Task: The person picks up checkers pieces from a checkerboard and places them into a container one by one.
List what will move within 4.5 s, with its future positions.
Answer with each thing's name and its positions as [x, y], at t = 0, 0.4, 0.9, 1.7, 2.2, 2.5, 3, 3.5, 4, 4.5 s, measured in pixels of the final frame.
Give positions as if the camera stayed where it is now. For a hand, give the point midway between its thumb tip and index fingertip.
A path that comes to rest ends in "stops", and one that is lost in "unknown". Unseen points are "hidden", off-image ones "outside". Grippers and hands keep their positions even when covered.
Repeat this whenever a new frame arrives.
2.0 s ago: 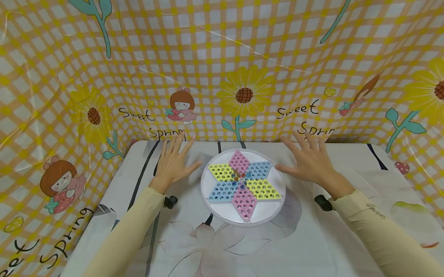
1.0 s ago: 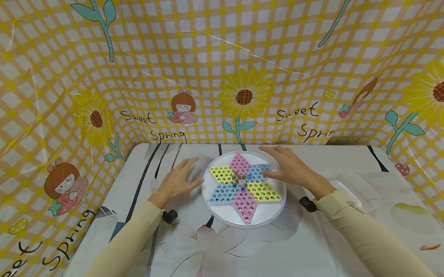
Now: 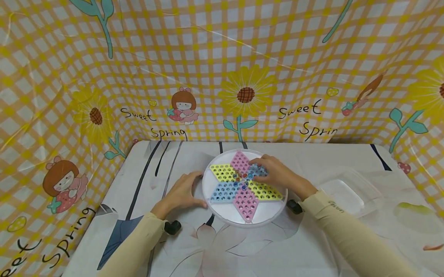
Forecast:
light blue marble: [250, 176] [250, 176] [250, 176] [250, 175] [251, 172] [251, 167] [252, 162] [256, 160] [275, 160] [308, 162]
right hand: [263, 172] [261, 175] [261, 175] [262, 175] [264, 172] [264, 167] [265, 163] [268, 161] [287, 161] [319, 164]

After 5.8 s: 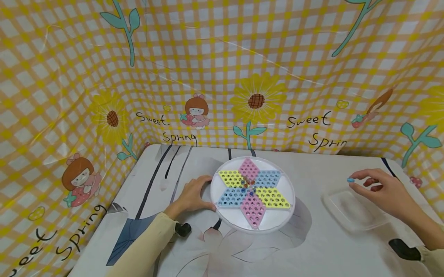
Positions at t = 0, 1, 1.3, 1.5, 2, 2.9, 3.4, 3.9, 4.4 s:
light blue marble: [350, 180] [346, 187] [344, 188] [343, 189] [339, 190] [341, 199] stops
right hand: [360, 181] [354, 188] [352, 189] [352, 191] [349, 190] [346, 180] [337, 173] [322, 163] [310, 160]

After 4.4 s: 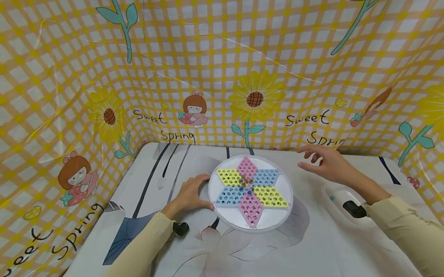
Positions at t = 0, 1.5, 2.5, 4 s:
right hand: [308, 159] [272, 166] [263, 175] [263, 182]

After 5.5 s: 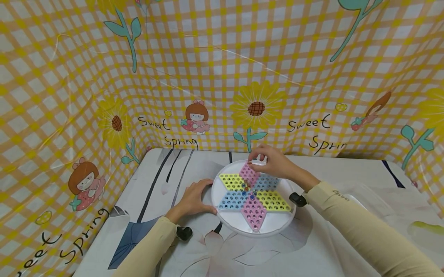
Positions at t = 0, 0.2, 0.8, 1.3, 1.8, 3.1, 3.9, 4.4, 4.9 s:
red marble: [249, 163] [249, 162] [254, 164] [277, 171] [304, 176] [342, 186] [338, 193] [338, 194] [337, 202]
right hand: [261, 165] [261, 164] [265, 166] [288, 172] [314, 178] [352, 187] [348, 194] stops

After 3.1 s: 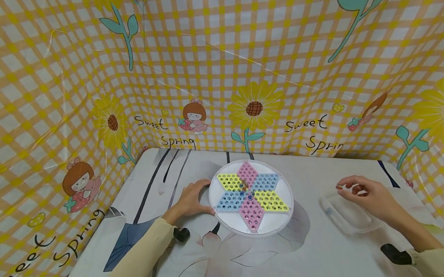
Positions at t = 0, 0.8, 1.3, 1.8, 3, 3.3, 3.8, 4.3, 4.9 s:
red marble: [339, 187] [336, 193] [336, 194] [336, 202] stops
right hand: [349, 187] [344, 194] [345, 195] [344, 193] [333, 186] [326, 185] [314, 183] [300, 182] [288, 183]

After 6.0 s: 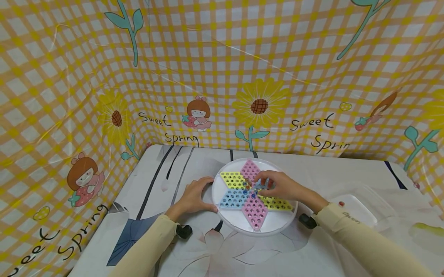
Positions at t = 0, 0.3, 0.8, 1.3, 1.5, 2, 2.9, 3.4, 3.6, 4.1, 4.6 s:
blue glass marble: [256, 190] [256, 190] [256, 190] [255, 191] [256, 191] [256, 191] [257, 184] [258, 176] [260, 175] [271, 174] [301, 175]
right hand: [268, 187] [266, 188] [266, 192] [267, 193] [267, 193] [267, 193] [268, 184] [269, 177] [271, 176] [282, 175] [311, 177]

